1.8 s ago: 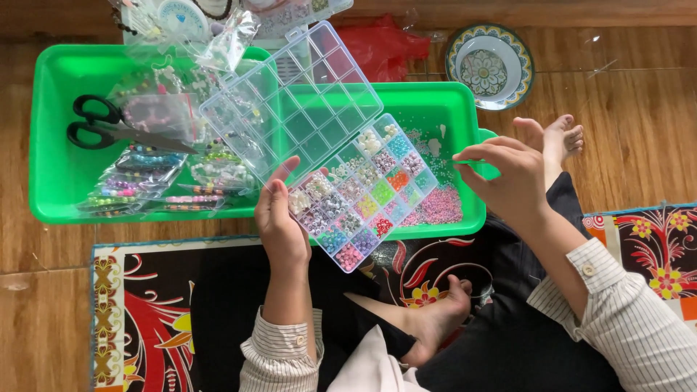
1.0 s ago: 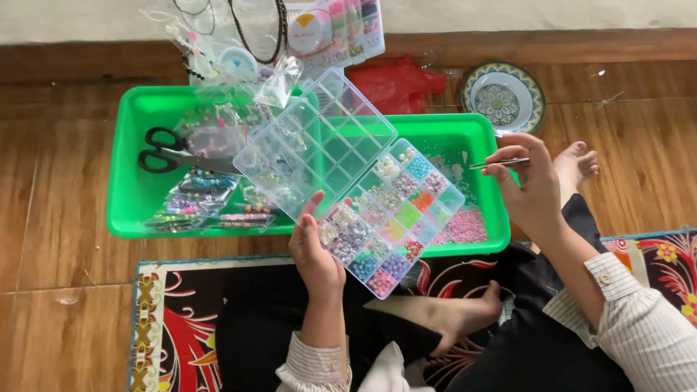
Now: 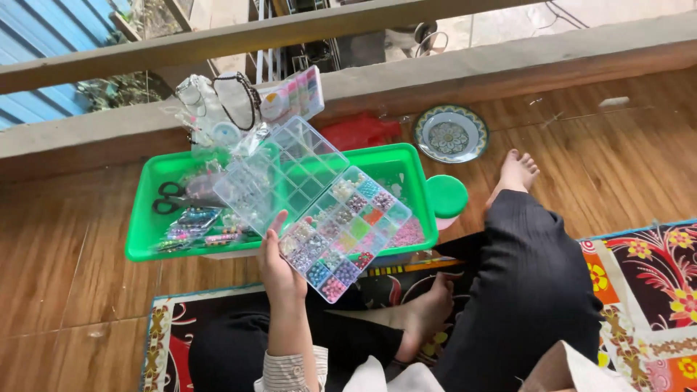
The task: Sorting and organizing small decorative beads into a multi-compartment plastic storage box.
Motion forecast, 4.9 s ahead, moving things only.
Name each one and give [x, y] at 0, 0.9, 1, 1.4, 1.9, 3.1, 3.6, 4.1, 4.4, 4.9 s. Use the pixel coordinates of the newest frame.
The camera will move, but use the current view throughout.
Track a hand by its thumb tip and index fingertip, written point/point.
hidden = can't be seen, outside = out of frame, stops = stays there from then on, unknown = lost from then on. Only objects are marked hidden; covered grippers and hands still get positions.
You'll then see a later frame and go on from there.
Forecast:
clear plastic compartment bead box with hinged lid: [337, 225] [347, 198] [346, 201] [341, 214] [337, 212] [334, 227] [327, 219] stops
thin metal tweezers: hidden hidden hidden [442, 220] [418, 226] [423, 236] [424, 231] [410, 222] [411, 211] [423, 228]
left hand: [270, 231]/[283, 211] [277, 203]/[291, 186] [276, 207]/[291, 191] [274, 218]/[288, 205] [274, 221]/[290, 207] [275, 234]/[291, 218] [264, 236]/[279, 217] stops
right hand: [514, 150]/[517, 156] [591, 87]/[596, 79] [548, 136]/[551, 130] [425, 225]/[435, 216] [413, 226]/[408, 223] [428, 238]/[419, 228] [419, 229]/[413, 223] [403, 222]/[394, 215] [401, 212]/[397, 202] [414, 224]/[412, 220]

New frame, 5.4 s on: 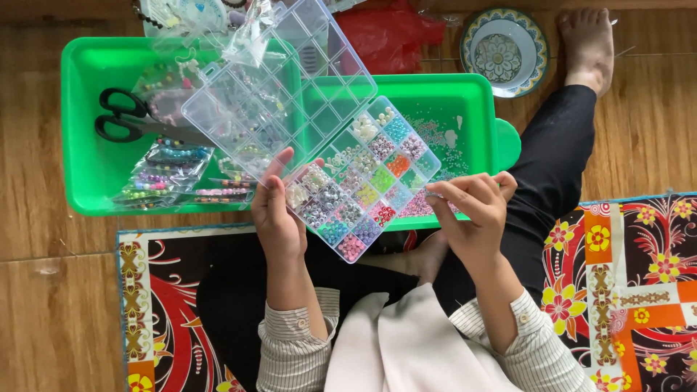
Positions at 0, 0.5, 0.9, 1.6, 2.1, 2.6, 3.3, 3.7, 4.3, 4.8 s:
thin metal tweezers: [439, 196] [458, 180] [459, 180] [460, 170] [461, 181] [467, 166] [460, 176] [464, 171] [451, 178] [436, 186]
left hand: [272, 179]/[287, 152] [268, 180]/[286, 151] [271, 179]/[286, 151] [264, 177]/[279, 148] [263, 176]/[278, 146] [262, 173]/[276, 144] stops
right hand: [428, 190]/[430, 182] [449, 177]/[447, 169] [451, 173]/[449, 169] [453, 169]/[452, 163] [451, 173]/[450, 168] [451, 166]/[452, 154] [452, 167]/[451, 161] [453, 164]/[453, 159] [442, 171]/[440, 167] [425, 183]/[427, 175]

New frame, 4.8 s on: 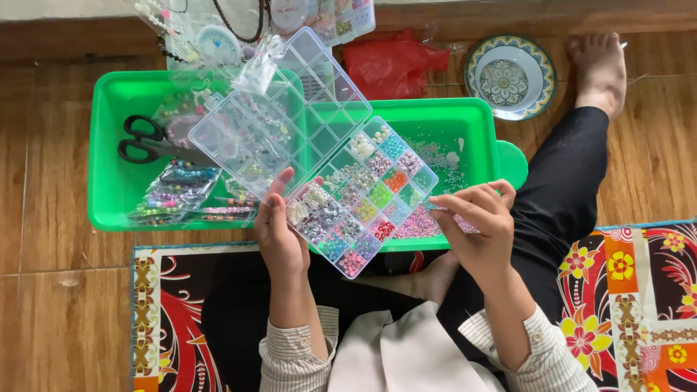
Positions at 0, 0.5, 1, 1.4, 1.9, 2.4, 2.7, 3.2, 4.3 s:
thin metal tweezers: [440, 208] [458, 201] [462, 191] [469, 182] [455, 199] [435, 206] [462, 199] [453, 201] [459, 205]
right hand: [430, 205]/[430, 197] [449, 195]/[446, 190] [452, 191]/[450, 185] [458, 183]/[457, 174] [446, 193]/[443, 187] [430, 202]/[430, 196] [453, 192]/[451, 185] [446, 197]/[443, 191] [449, 203]/[448, 197]

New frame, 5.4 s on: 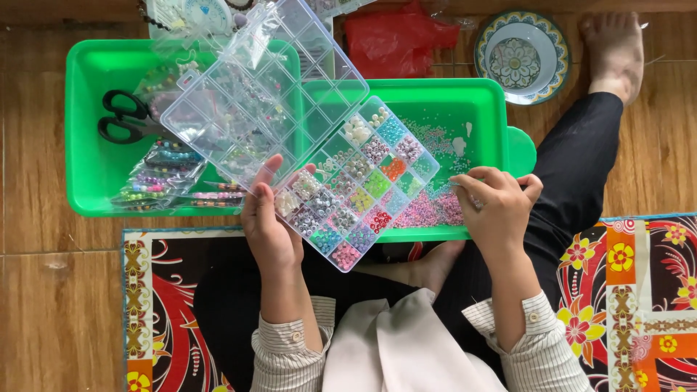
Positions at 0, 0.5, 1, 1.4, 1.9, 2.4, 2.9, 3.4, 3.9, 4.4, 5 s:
clear plastic compartment bead box with hinged lid: [348, 175] [347, 176] [349, 175] [350, 180] [349, 178] [349, 178] [351, 180] [346, 179] [345, 175] [348, 171] [361, 158]
thin metal tweezers: [467, 192] [473, 179] [469, 191] [437, 202] [469, 193] [470, 196] [440, 202] [444, 183] [446, 185] [462, 164] [442, 197]
left hand: [260, 186]/[276, 159] [258, 187]/[274, 160] [260, 187]/[275, 160] [265, 190]/[281, 164] [264, 190]/[280, 161] [263, 189]/[281, 161] [268, 189]/[284, 164] [258, 191]/[273, 165] [255, 190]/[270, 166] [262, 190]/[275, 167] [282, 193]/[285, 169]
right hand: [458, 185]/[454, 181] [466, 181]/[463, 174] [461, 187]/[459, 181] [432, 198]/[429, 192] [460, 191]/[457, 185] [465, 192]/[462, 188] [434, 196]/[430, 196] [447, 185]/[445, 188] [449, 179]/[444, 190] [467, 166]/[454, 165] [434, 201]/[433, 191]

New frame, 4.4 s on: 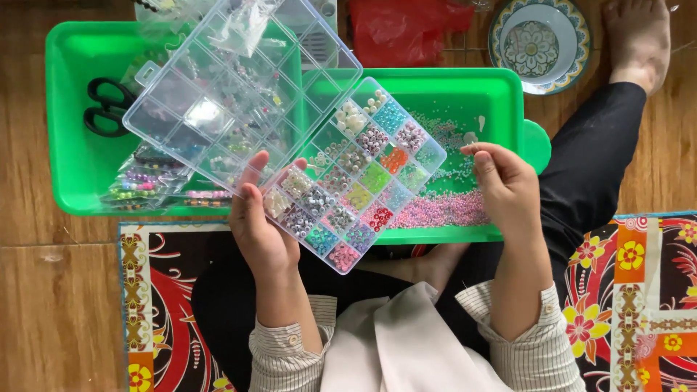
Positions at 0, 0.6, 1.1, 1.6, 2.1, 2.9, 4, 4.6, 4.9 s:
clear plastic compartment bead box with hinged lid: [344, 166] [359, 149] [367, 150] [365, 167] [353, 174] [352, 177] stops
thin metal tweezers: [470, 156] [446, 190] [461, 181] [470, 187] [465, 191] [459, 175] [458, 188] stops
left hand: [250, 190]/[264, 161] [273, 191]/[276, 162] [289, 184]/[294, 156] [285, 188]/[295, 165] [263, 193]/[273, 169] [267, 191]/[278, 169] [258, 193]/[270, 171] stops
right hand: [475, 159]/[461, 157] [438, 193]/[436, 183] [461, 190]/[459, 176] [469, 191]/[464, 182] [452, 185]/[449, 182] [456, 186]/[458, 172] [446, 185]/[445, 182] [454, 183]/[453, 178] [453, 186]/[449, 180]

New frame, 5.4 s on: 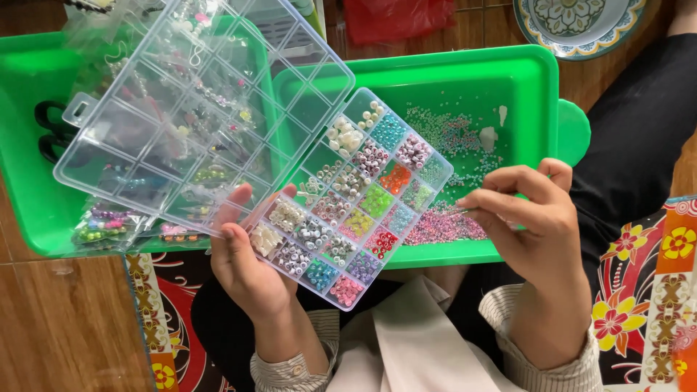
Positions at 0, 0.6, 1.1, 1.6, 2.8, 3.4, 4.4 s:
thin metal tweezers: [464, 211] [487, 189] [478, 198] [486, 189] [480, 191] [450, 223] [476, 206]
right hand: [465, 215]/[461, 204] [476, 187]/[474, 181] [470, 200]/[469, 193] [482, 187]/[480, 183] [467, 188]/[466, 185] [445, 231]/[444, 219] [466, 199]/[460, 204]

